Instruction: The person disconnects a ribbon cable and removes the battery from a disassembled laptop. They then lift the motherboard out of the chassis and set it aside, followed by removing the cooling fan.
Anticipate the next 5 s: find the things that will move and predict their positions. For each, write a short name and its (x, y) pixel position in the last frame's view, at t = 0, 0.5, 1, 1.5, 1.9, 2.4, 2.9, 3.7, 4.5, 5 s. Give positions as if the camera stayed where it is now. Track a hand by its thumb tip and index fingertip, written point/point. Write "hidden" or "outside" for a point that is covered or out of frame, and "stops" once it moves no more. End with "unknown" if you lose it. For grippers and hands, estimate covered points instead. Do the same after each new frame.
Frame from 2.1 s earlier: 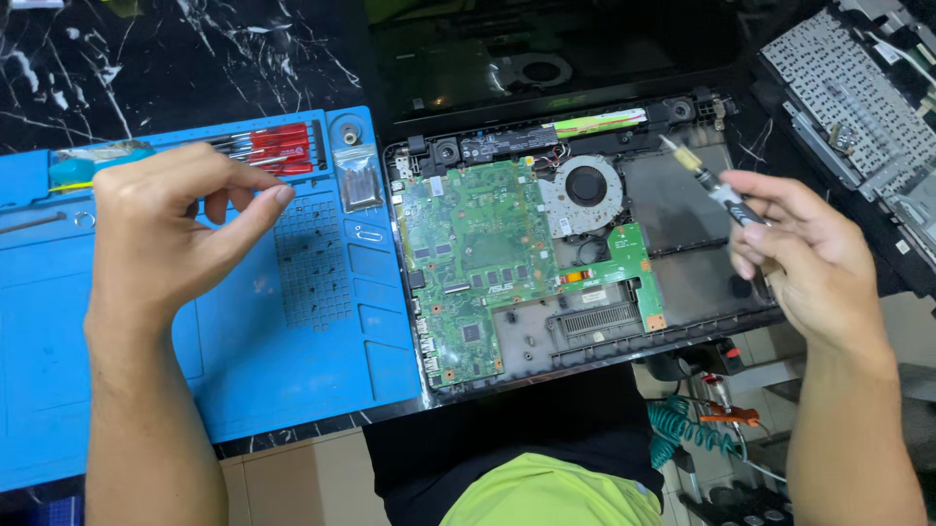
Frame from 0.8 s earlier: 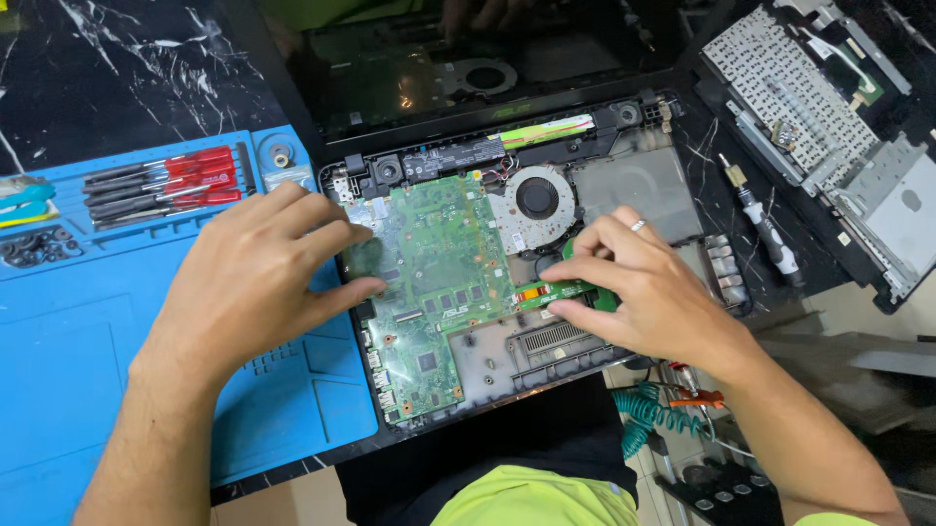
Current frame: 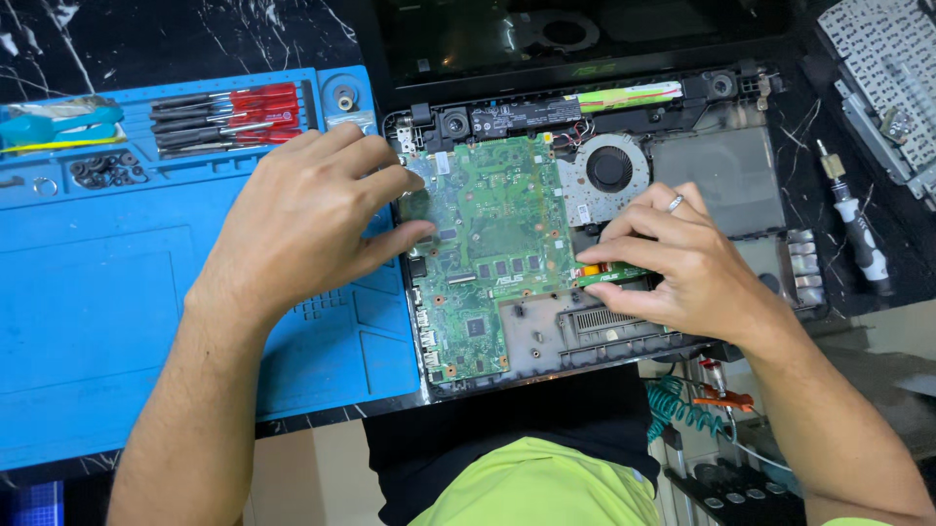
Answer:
small green T-shaped circuit board with orange ribbon: (629, 270) (630, 270) (632, 272) (633, 270) (649, 260) (649, 263) (647, 263) (652, 258) stops
left hand: (431, 229)/(401, 189) (426, 225)/(401, 186) (432, 230)/(405, 192) (435, 231)/(411, 195) (536, 300)/(520, 250) (556, 302)/(553, 268) (558, 304)/(556, 272) (555, 298)/(555, 268) stops
right hand: (583, 286)/(582, 262) (583, 284)/(584, 262) (578, 284)/(586, 261) (583, 287)/(588, 255) (667, 249)/(668, 235) (623, 275)/(629, 252) (613, 280)/(616, 266) (675, 331)/(684, 255) stops

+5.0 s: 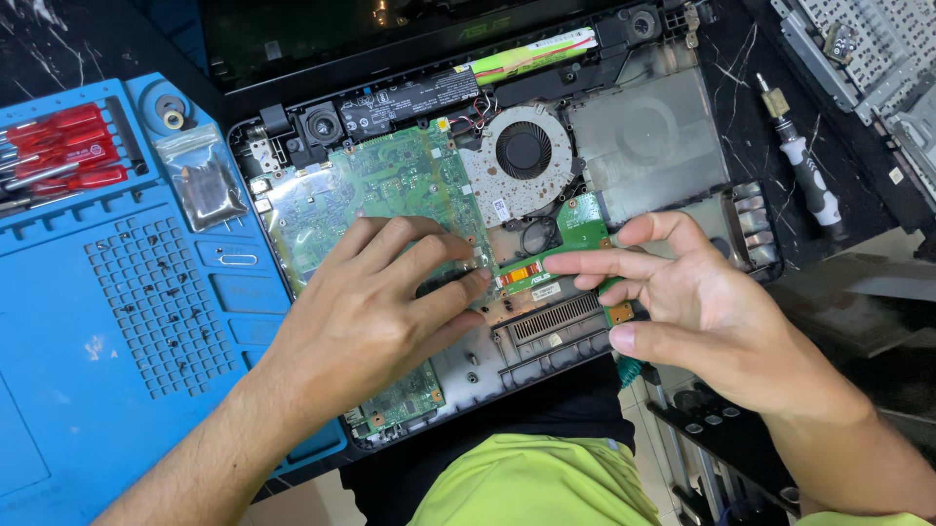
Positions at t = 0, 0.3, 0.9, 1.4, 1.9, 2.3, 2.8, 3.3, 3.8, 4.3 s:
left hand: (481, 314)/(472, 283) (484, 315)/(476, 284) (484, 315)/(475, 284) (483, 313)/(474, 284) (481, 312)/(475, 283) (486, 310)/(475, 279) (488, 307)/(479, 275) (484, 310)/(479, 276) (515, 302)/(488, 284) (548, 273)/(520, 277)
right hand: (615, 333)/(619, 254) (613, 337)/(620, 259) (616, 337)/(619, 255) (622, 335)/(622, 252) (634, 324)/(625, 239) (626, 328)/(619, 255) (625, 330)/(617, 257) (575, 353)/(611, 304) (570, 282)/(585, 253) (572, 273)/(581, 248)

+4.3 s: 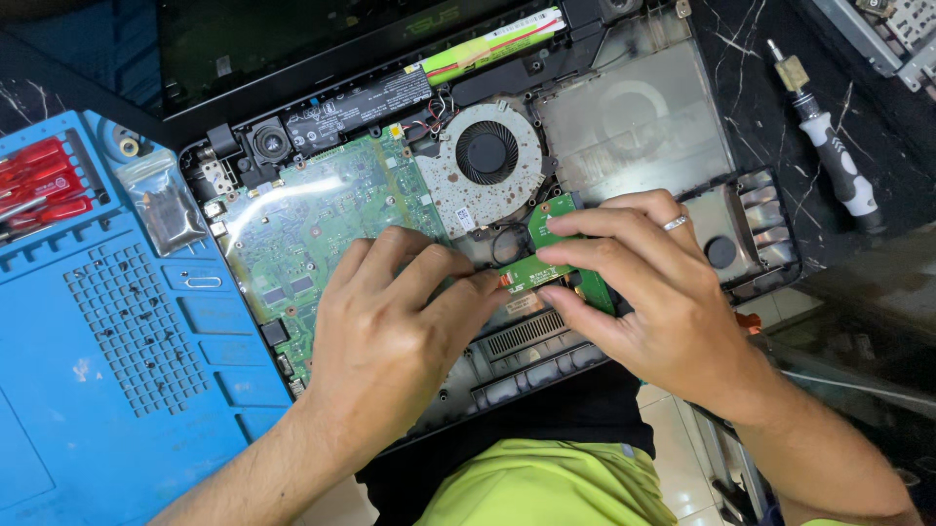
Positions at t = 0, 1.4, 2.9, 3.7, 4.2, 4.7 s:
left hand: (510, 285)/(479, 291) (510, 282)/(475, 301) (484, 316)/(450, 303) (477, 308)/(448, 287) (479, 304)/(457, 286) (478, 306)/(458, 284)
right hand: (541, 282)/(547, 256) (543, 276)/(546, 259) (533, 283)/(530, 275) (537, 281)/(528, 267) (534, 285)/(514, 267) (537, 285)/(514, 268)

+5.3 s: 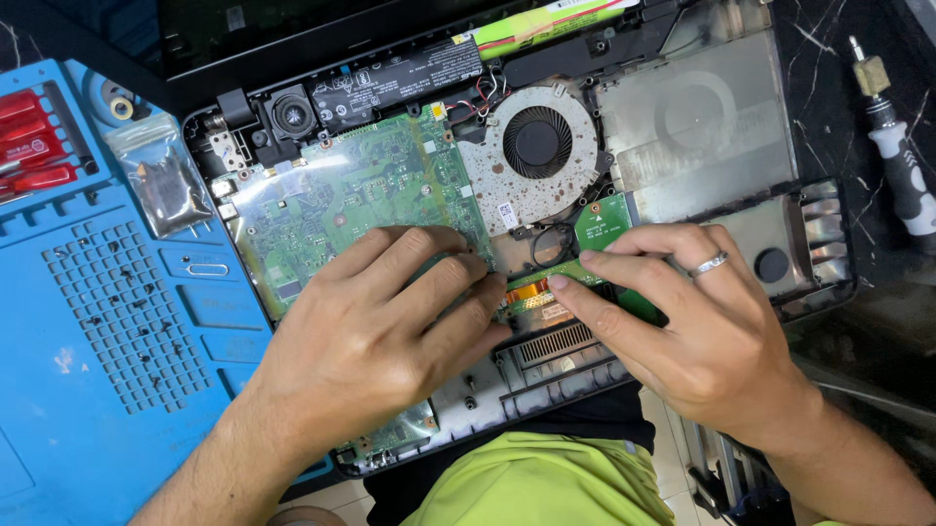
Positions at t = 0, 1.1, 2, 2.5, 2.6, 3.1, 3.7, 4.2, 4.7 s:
large green motherboard: (369, 257) (366, 262) (366, 261) (366, 260) (366, 259) (366, 261) (370, 266) (364, 281) (366, 279)
small green T-shaped circuit board with orange ribbon: (605, 253) (599, 268) (598, 265) (600, 265) (599, 263) (587, 262) (582, 268) (583, 270) (590, 265)
left hand: (518, 320)/(491, 293) (506, 309)/(505, 288) (517, 315)/(515, 261) (506, 322)/(492, 265) (504, 324)/(493, 266) (480, 369)/(428, 261) (480, 359)/(438, 268) (189, 170)/(165, 209) (388, 479)/(314, 458)
right hand: (581, 295)/(558, 278) (526, 296)/(525, 273) (520, 299)/(552, 288) (520, 302)/(541, 283) (517, 301)/(546, 284) (488, 321)/(504, 267) (482, 322)/(507, 273) (479, 325)/(505, 283) (483, 315)/(508, 281)

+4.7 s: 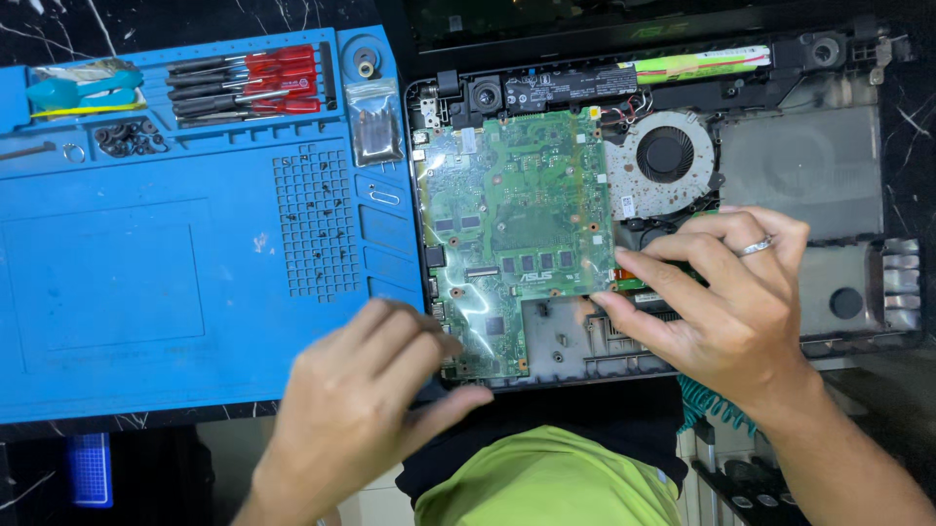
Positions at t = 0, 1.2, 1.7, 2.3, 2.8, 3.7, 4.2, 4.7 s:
left hand: (496, 391)/(444, 357) (474, 393)/(443, 319) (464, 401)/(419, 338) (466, 402)/(421, 330) (470, 402)/(420, 336) (555, 358)/(521, 347) (571, 363)/(527, 346) (583, 353)/(536, 336)
right hand: (592, 284)/(619, 261) (562, 369)/(565, 353) (522, 339)/(535, 361) (524, 349)/(540, 371) (518, 353)/(541, 373) (714, 293)/(726, 273) (712, 272)/(727, 275) (718, 267)/(743, 252)

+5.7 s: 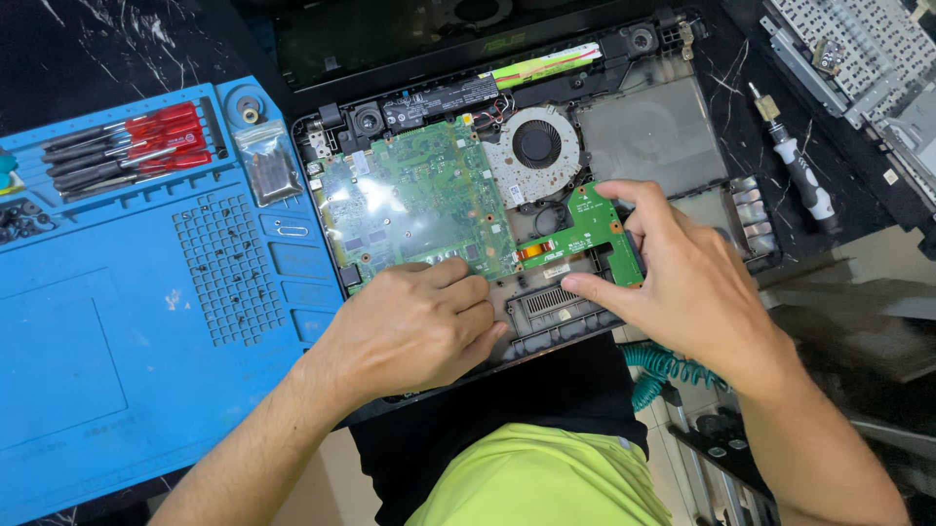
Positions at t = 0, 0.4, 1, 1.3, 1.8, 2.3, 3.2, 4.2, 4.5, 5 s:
small green T-shaped circuit board with orange ribbon: (594, 231) (589, 232) (584, 241) (573, 241) (583, 227) (584, 223) (589, 226) stops
left hand: (508, 325)/(468, 322) (506, 324)/(467, 323) (510, 319)/(478, 312) (514, 322)/(476, 319) (512, 314)/(486, 311) (519, 315)/(485, 315) (426, 203)/(401, 185) (512, 228)/(485, 222) (506, 214)/(476, 192) (506, 213)/(482, 158)
right hand: (571, 287)/(606, 189) (563, 286)/(607, 188) (494, 285)/(502, 242) (502, 278)/(489, 248) (505, 268)/(492, 245) (508, 265)/(498, 247) (498, 270)/(500, 249) (486, 103)/(490, 110) (480, 113)/(486, 125) (498, 120)/(495, 115)

